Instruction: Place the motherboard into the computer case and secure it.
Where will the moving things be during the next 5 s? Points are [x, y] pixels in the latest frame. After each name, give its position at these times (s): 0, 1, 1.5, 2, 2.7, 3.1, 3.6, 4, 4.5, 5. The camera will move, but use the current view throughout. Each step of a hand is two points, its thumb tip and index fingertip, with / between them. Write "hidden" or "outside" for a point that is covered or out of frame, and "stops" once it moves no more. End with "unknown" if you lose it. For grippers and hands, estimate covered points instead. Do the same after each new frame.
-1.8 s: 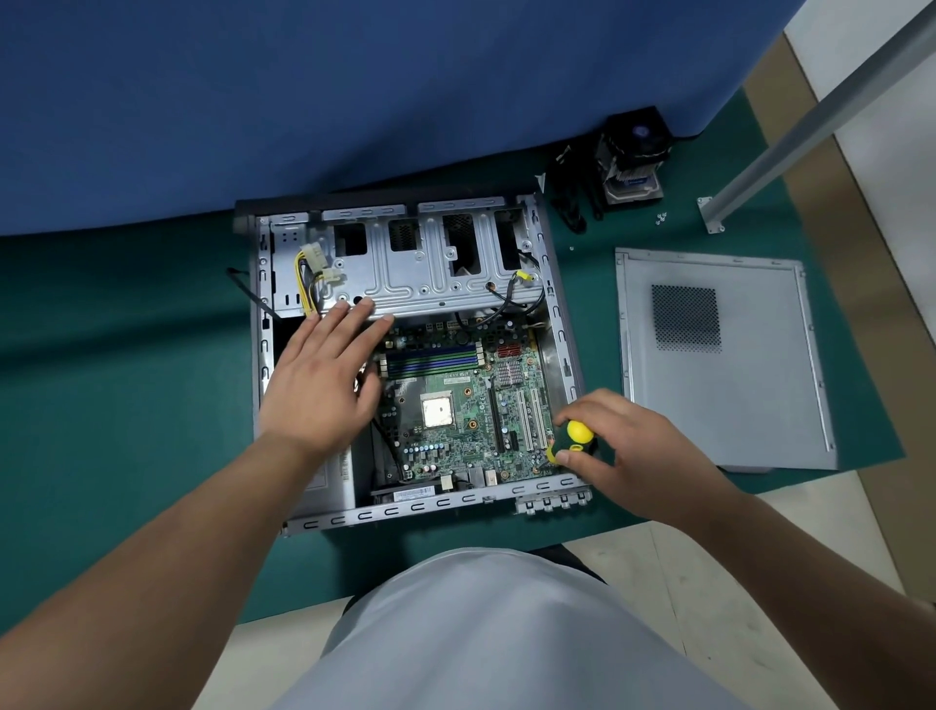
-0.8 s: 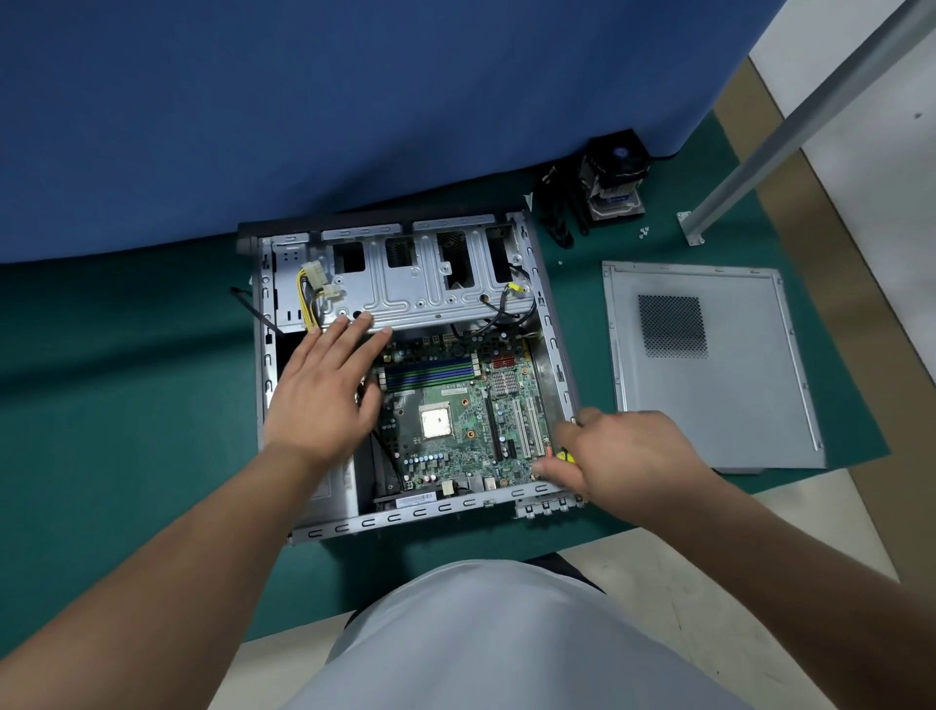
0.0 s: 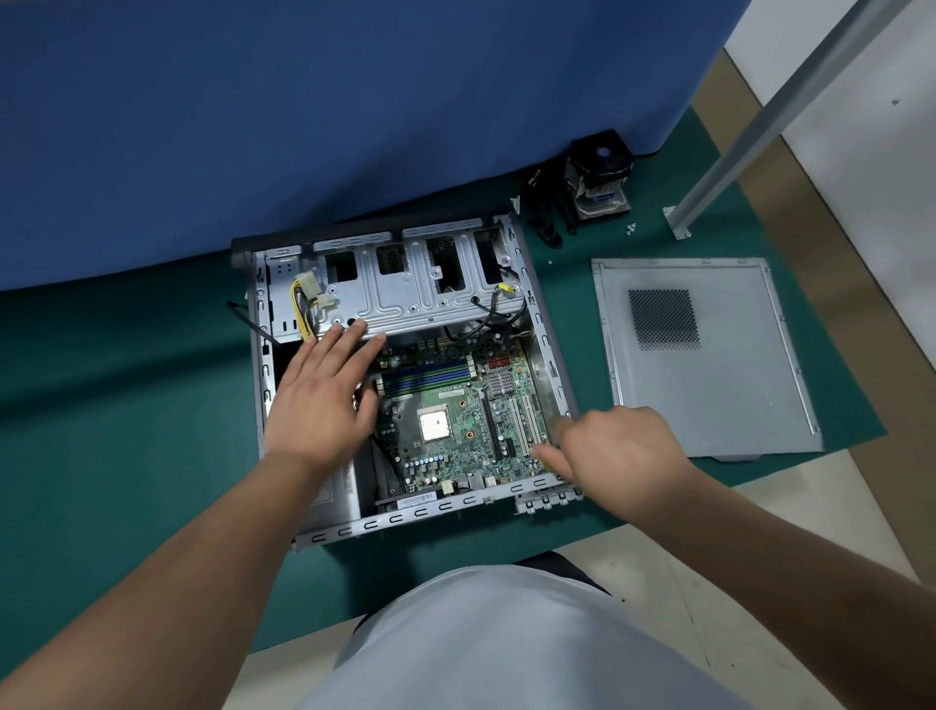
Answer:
yellow and green screwdriver: hidden [555, 461] [554, 461] [546, 462] [550, 459] [550, 461] [551, 463] [549, 464] [551, 466] [533, 358]
left hand: [369, 384]/[375, 332] [367, 384]/[374, 332] [367, 386]/[375, 332] [367, 386]/[375, 332] [367, 387]/[374, 331] [367, 388]/[375, 332] [366, 387]/[374, 331] [367, 388]/[375, 333] [375, 386]/[376, 335] [503, 349]/[520, 364]
right hand: [536, 442]/[574, 440] [547, 464]/[557, 432] [577, 464]/[548, 434] [573, 470]/[543, 435] [592, 459]/[565, 446] [597, 471]/[560, 461] [564, 465]/[561, 450] [568, 455]/[564, 447] [563, 452]/[559, 438] [568, 396]/[576, 386]

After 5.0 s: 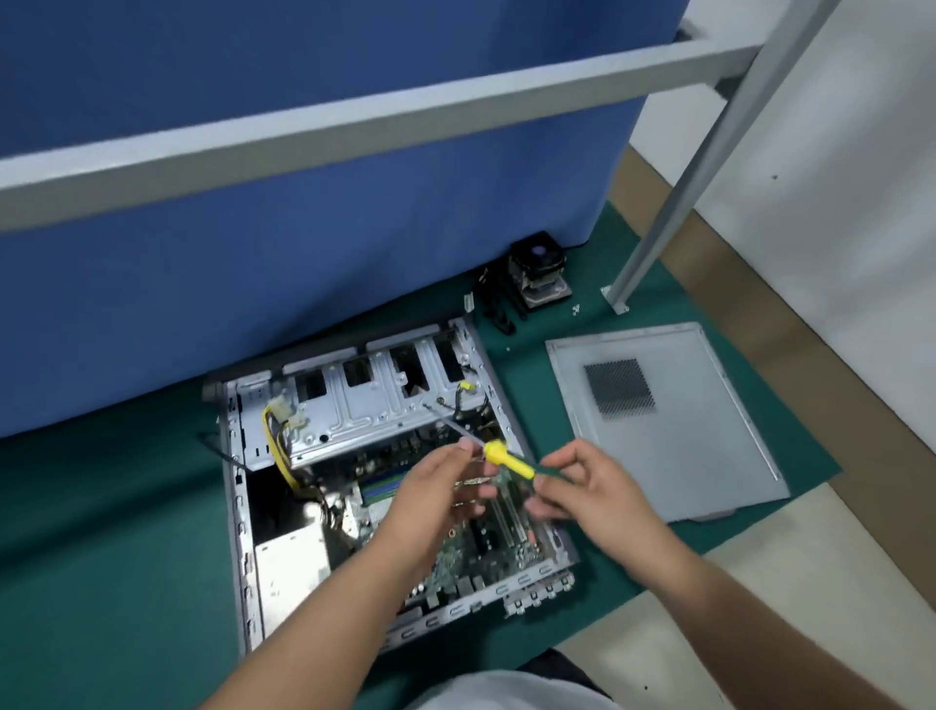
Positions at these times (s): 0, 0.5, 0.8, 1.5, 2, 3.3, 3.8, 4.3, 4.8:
yellow and green screwdriver: [497, 452] [559, 363] [531, 337] [529, 326] [494, 376] [553, 440] [549, 448] [549, 448] hidden
small silver screw: [507, 348] [507, 348] [507, 348] [510, 346] [456, 405] [434, 459] [434, 471] [397, 478] [357, 516]
left hand: [469, 447]/[488, 457] [451, 346]/[444, 325] [411, 359]/[401, 320] [409, 356]/[405, 322] [453, 408]/[458, 399] [424, 465]/[429, 457] [425, 473]/[431, 470] [393, 485]/[407, 478] [361, 517]/[375, 517]
right hand: [535, 484]/[542, 472] [538, 375]/[538, 383] [517, 346]/[518, 349] [513, 337]/[511, 340] [453, 407]/[460, 402] [553, 452]/[561, 454] [559, 422]/[568, 416] [406, 481]/[396, 474] [366, 517]/[359, 510]

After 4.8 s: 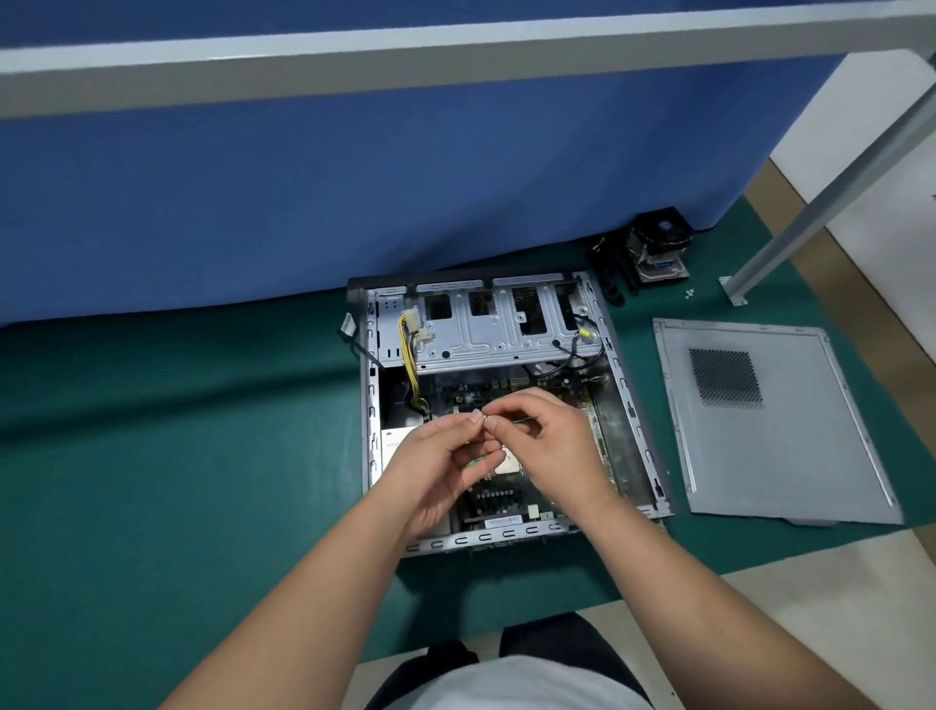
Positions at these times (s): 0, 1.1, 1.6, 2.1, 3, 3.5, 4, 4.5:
left hand: [484, 420]/[497, 423] [424, 371]/[436, 340] stops
right hand: [490, 421]/[486, 412] [456, 384]/[451, 375] [450, 384]/[452, 383] [452, 384]/[448, 379] [451, 386]/[452, 387] [454, 387]/[453, 389] [456, 391]/[454, 389] [458, 394]/[450, 382]

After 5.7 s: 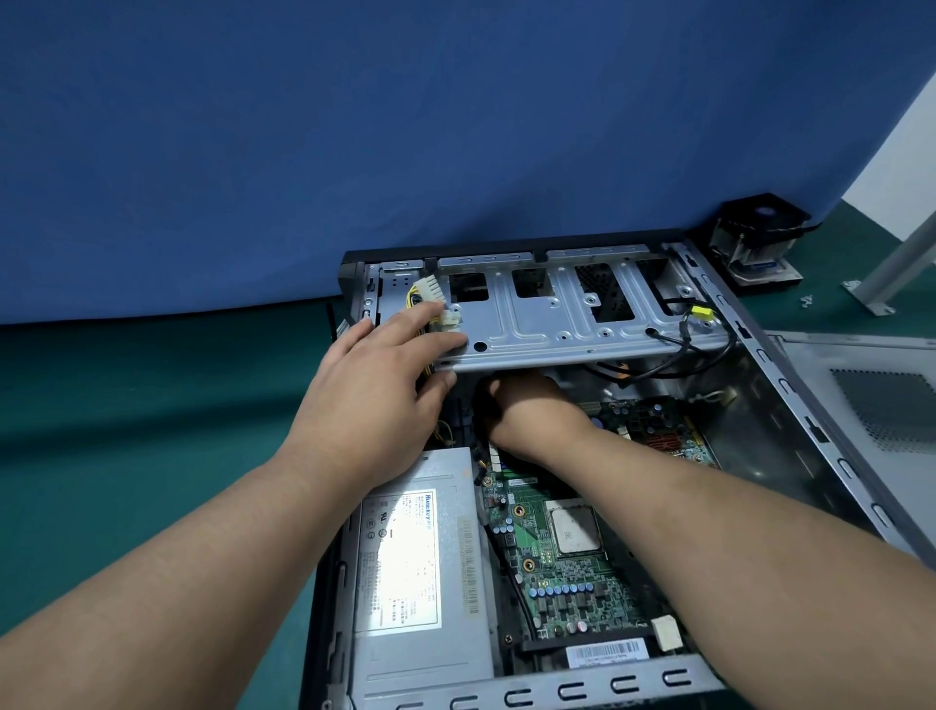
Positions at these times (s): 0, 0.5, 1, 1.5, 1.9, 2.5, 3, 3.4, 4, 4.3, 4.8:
left hand: [446, 366]/[464, 329] [447, 367]/[465, 331] [447, 367]/[465, 330] [447, 366]/[465, 329] [447, 367]/[463, 331] [446, 367]/[464, 332] [449, 367]/[464, 332] [447, 366]/[462, 331] [443, 368]/[469, 334] [441, 373]/[467, 334] [480, 397]/[509, 308]
right hand: [488, 417]/[487, 411] [489, 421]/[486, 409] [489, 418]/[487, 408] [490, 419]/[486, 406] [490, 417]/[487, 406] [495, 419]/[482, 405] [496, 421]/[485, 406] [503, 418]/[497, 412] [811, 422]/[804, 412] [839, 478]/[824, 485] [837, 381]/[801, 354]

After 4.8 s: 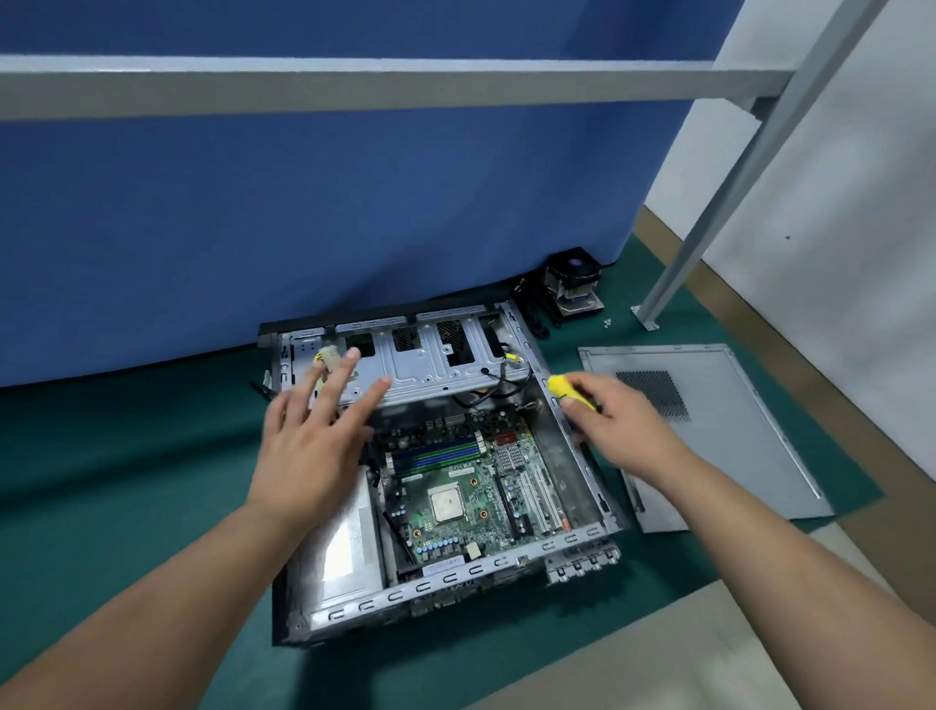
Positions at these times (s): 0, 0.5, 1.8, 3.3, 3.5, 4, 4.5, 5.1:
yellow and green screwdriver: [559, 386] [445, 437] [396, 422] [383, 415] [381, 421] stops
left hand: [366, 433]/[379, 378] [376, 483]/[388, 464] [340, 411]/[345, 378] stops
right hand: [557, 406]/[548, 389] [468, 410]/[485, 396] [399, 422]/[412, 401] [370, 409]/[393, 392] [369, 403]/[393, 390] [354, 404]/[384, 387] [365, 416]/[377, 392] [370, 403]/[401, 393]

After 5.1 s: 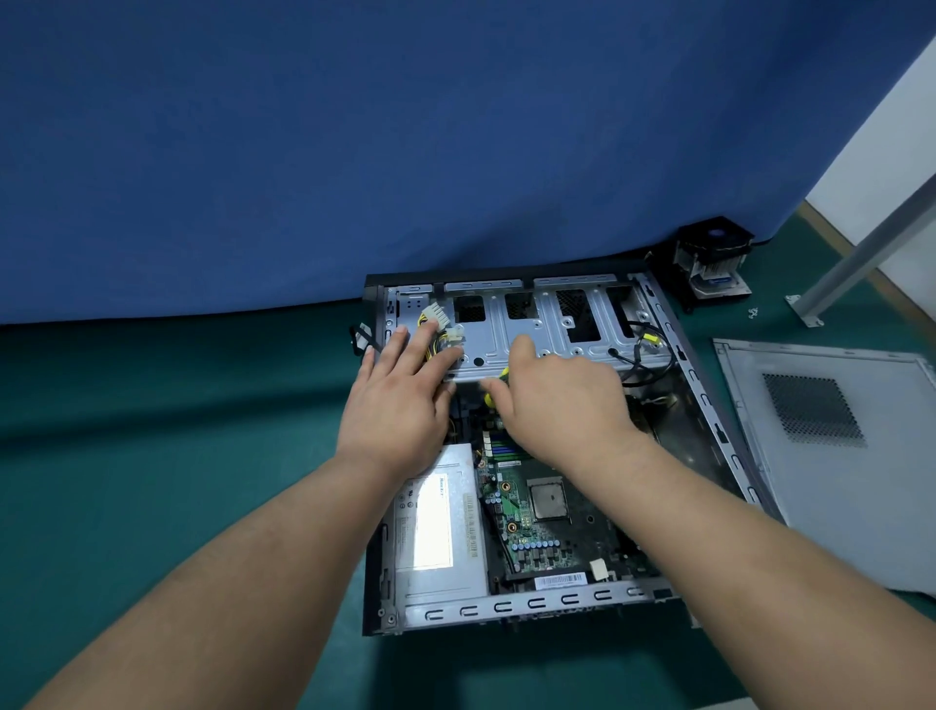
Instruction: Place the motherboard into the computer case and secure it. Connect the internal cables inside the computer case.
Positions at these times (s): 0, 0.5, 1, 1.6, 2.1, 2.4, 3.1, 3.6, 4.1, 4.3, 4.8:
yellow and green screwdriver: [494, 397] [497, 398] [513, 394] [583, 424] [665, 456] [753, 362] [715, 442] [716, 415] [716, 415] [716, 415] hidden
left hand: [446, 377]/[453, 345] [445, 379]/[452, 345] [445, 377]/[454, 344] [470, 389]/[483, 351] [601, 409]/[580, 412] [569, 350]/[563, 301] [543, 381]/[551, 322] [556, 511]/[567, 467] [536, 544]/[555, 484] [525, 539]/[556, 485] [481, 484]/[493, 465]
right hand: [487, 373]/[524, 366] [492, 374]/[527, 366] [513, 376]/[544, 364] [623, 411]/[634, 410] [681, 466]/[699, 462] [750, 365]/[752, 392] [718, 453]/[734, 444] [636, 477]/[607, 462] [640, 542]/[585, 508] [633, 546]/[584, 515] [666, 472]/[643, 460]

